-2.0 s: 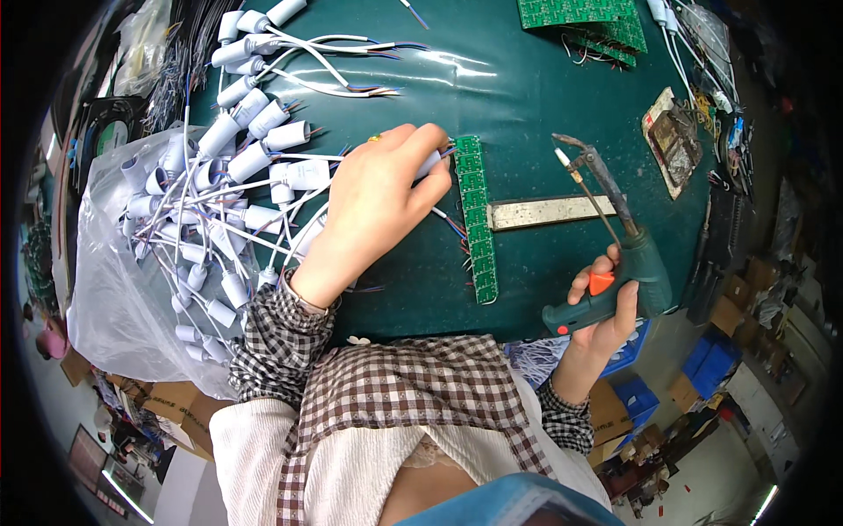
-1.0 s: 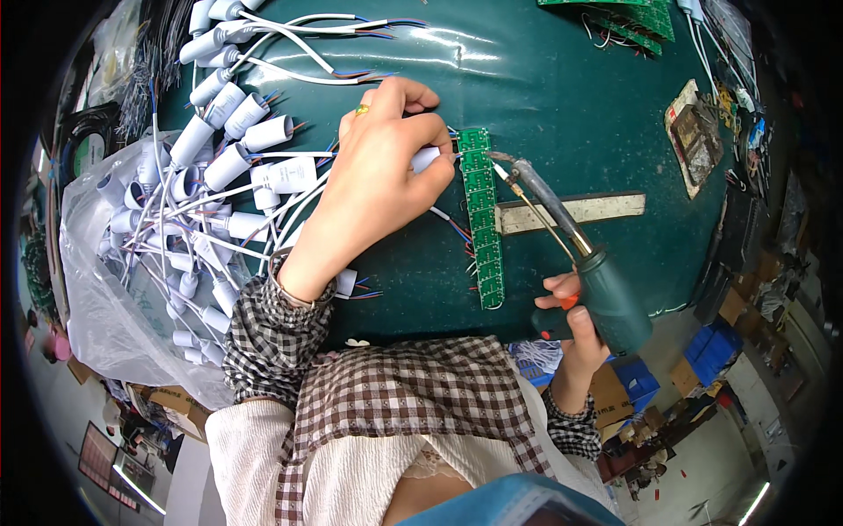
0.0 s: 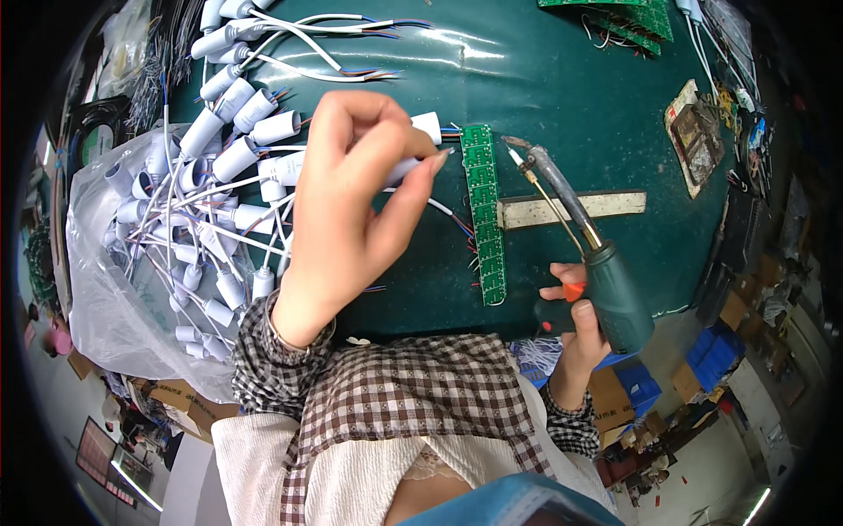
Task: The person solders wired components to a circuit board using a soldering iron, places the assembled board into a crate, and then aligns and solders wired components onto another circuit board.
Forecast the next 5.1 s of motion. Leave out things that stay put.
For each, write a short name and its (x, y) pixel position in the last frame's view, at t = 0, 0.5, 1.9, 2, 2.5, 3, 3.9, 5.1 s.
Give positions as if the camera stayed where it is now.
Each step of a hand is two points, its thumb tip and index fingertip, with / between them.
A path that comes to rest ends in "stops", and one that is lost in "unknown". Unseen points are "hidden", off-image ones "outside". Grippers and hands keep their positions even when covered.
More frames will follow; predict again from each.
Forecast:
green soldering gun: (607, 276) (612, 278) (596, 211) (594, 211) (600, 213) (602, 219) (618, 281) (568, 277)
white wired lamp socket: (403, 170) (420, 170) (460, 248) (458, 244) (462, 242) (463, 243) (430, 157) (435, 156)
left hand: (424, 163)/(423, 153) (435, 163)/(433, 154) (489, 245)/(488, 232) (488, 239)/(487, 228) (491, 237)/(490, 225) (493, 238)/(488, 226) (442, 155)/(433, 143) (444, 155)/(433, 141)
right hand: (580, 301)/(584, 250) (584, 306)/(583, 258) (517, 231)/(545, 211) (517, 228)/(544, 211) (524, 222)/(551, 212) (520, 229)/(547, 222) (588, 305)/(590, 256) (517, 305)/(548, 255)

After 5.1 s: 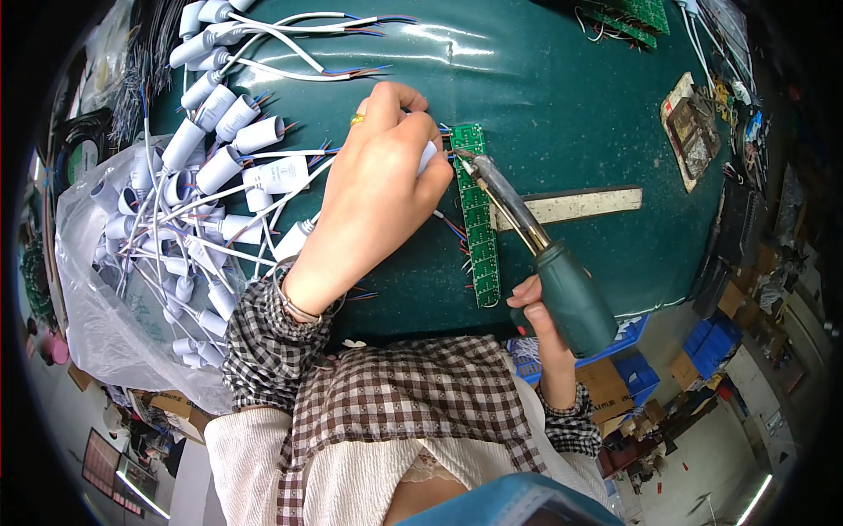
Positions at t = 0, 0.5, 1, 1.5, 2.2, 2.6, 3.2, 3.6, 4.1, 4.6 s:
green soldering gun: (564, 276) (575, 280) (575, 279) (577, 280) (576, 278) (570, 278) (559, 281) (571, 284) (582, 282) (597, 272)
right hand: (513, 306)/(543, 254) (532, 303)/(547, 256) (541, 306)/(532, 281) (543, 306)/(531, 281) (542, 305)/(530, 288) (533, 304)/(527, 290) (507, 310)/(536, 262) (519, 311)/(555, 256) (551, 304)/(539, 278) (567, 302)/(556, 269)

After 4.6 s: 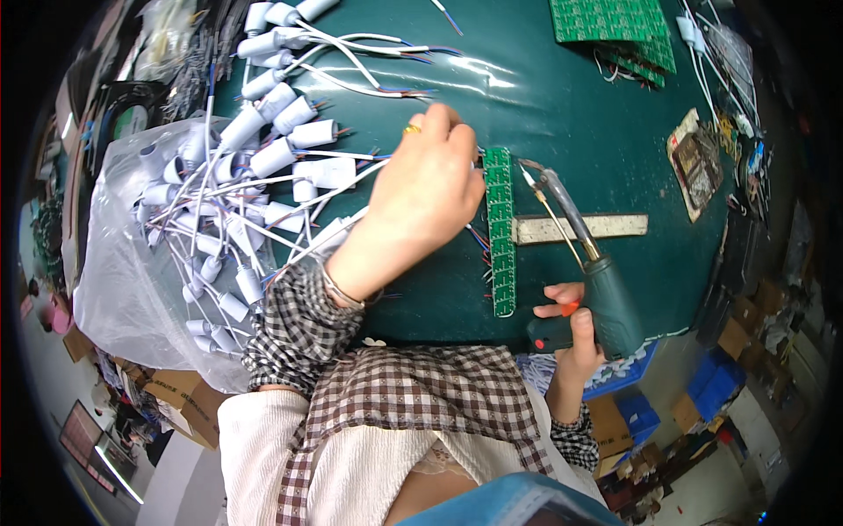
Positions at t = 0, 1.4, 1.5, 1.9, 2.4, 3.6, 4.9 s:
green soldering gun: (605, 287) (648, 310) (646, 307) (635, 307) (617, 307) (575, 306) (572, 308)
white wired lamp socket: hidden (457, 241) (457, 232) (453, 205) (470, 188) (468, 191) (474, 186)
left hand: (469, 169)/(464, 149) (459, 255)/(466, 235) (457, 242)/(460, 223) (457, 209)/(455, 194) (467, 191)/(464, 176) (466, 192)/(465, 180) (468, 186)/(465, 173)
right hand: (576, 313)/(567, 284) (627, 328)/(623, 289) (627, 327)/(620, 288) (612, 332)/(599, 296) (595, 332)/(590, 288) (546, 322)/(540, 301) (524, 332)/(545, 296)

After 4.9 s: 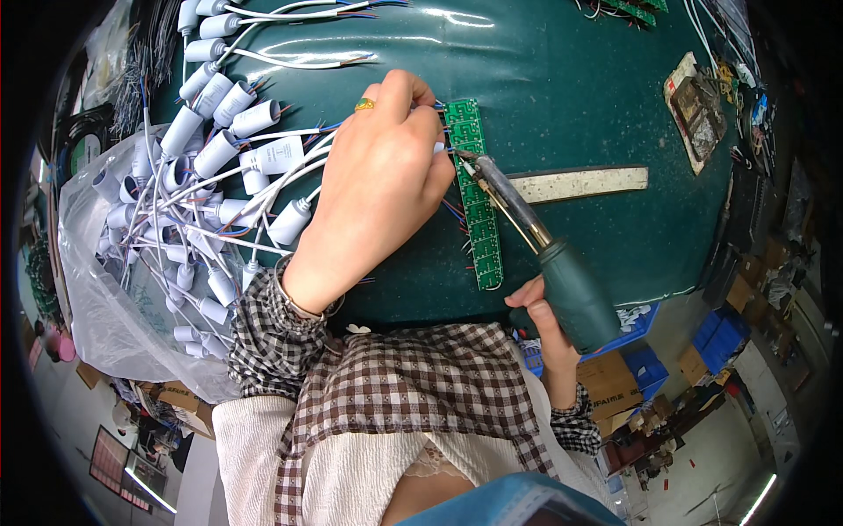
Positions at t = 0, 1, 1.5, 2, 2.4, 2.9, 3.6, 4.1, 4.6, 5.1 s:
green soldering gun: (566, 275) (589, 272) (616, 259) (623, 273) (631, 281) (623, 280) (610, 285) (575, 293) (571, 288) (565, 284)
white wired lamp socket: (437, 149) (438, 148) (401, 174) stops
white wired lamp socket: hidden hidden (176, 134) (153, 67) (439, 187) (437, 182) (441, 175) hidden hidden hidden
left hand: (432, 149)/(425, 135) (435, 148)/(425, 134) (250, 127)/(248, 112) (164, 89)/(141, 60) (453, 205)/(439, 168) (441, 186)/(426, 175) (435, 179)/(436, 161) (435, 173)/(437, 159) stops
right hand: (515, 304)/(536, 262) (560, 302)/(559, 250) (599, 282)/(595, 238) (602, 299)/(597, 247) (611, 309)/(602, 253) (601, 310)/(595, 254) (584, 315)/(577, 264) (542, 319)/(533, 295) (522, 319)/(534, 291) (531, 310)/(523, 299)

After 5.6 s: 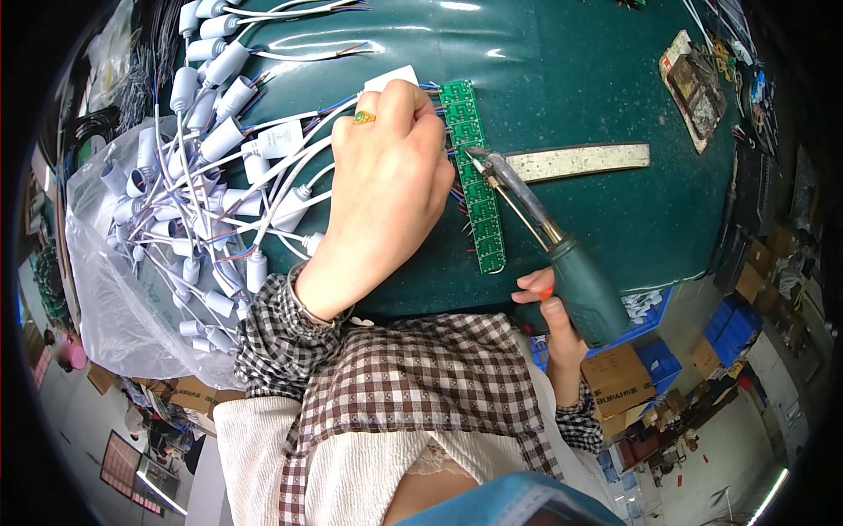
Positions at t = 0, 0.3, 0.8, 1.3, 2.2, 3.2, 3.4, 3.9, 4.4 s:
green soldering gun: (578, 272) (574, 269) (573, 269) (566, 272) (592, 275) (633, 260) (636, 258) (634, 271) (629, 273)
white wired lamp socket: (220, 139) (220, 139) (220, 139) (220, 139) (220, 139) (168, 109) (155, 100) (429, 177) (437, 171)
left hand: (430, 150)/(433, 138) (430, 154)/(431, 139) (433, 146)/(432, 137) (431, 151)/(432, 137) (437, 147)/(433, 138) (242, 130)/(228, 115) (159, 124)/(131, 109) (437, 184)/(434, 163) (441, 178)/(430, 161)
right hand: (544, 298)/(532, 277) (539, 300)/(528, 285) (530, 301)/(532, 291) (519, 299)/(533, 273) (559, 300)/(558, 251) (613, 287)/(609, 231) (618, 280)/(609, 227) (619, 297)/(606, 238) (610, 300)/(600, 241)

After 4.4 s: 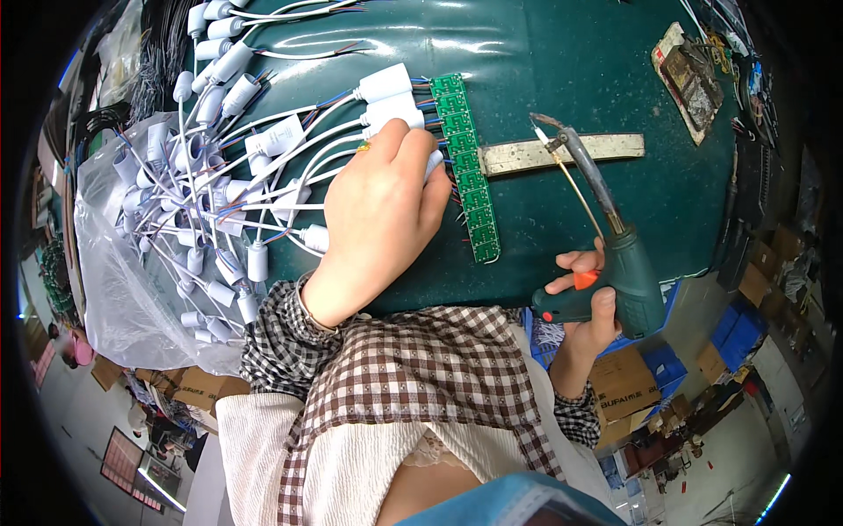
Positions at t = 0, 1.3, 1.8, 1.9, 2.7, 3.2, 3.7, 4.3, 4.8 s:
green soldering gun: (627, 263) (565, 276) (558, 275) (569, 278) (582, 271) (586, 270) (583, 272) (576, 277) (568, 278)
right hand: (607, 290)/(597, 232) (530, 300)/(526, 284) (523, 300)/(522, 283) (529, 301)/(526, 277) (550, 298)/(543, 256) (553, 299)/(554, 251) (555, 298)/(557, 245) (538, 308)/(537, 271) (534, 305)/(527, 282)

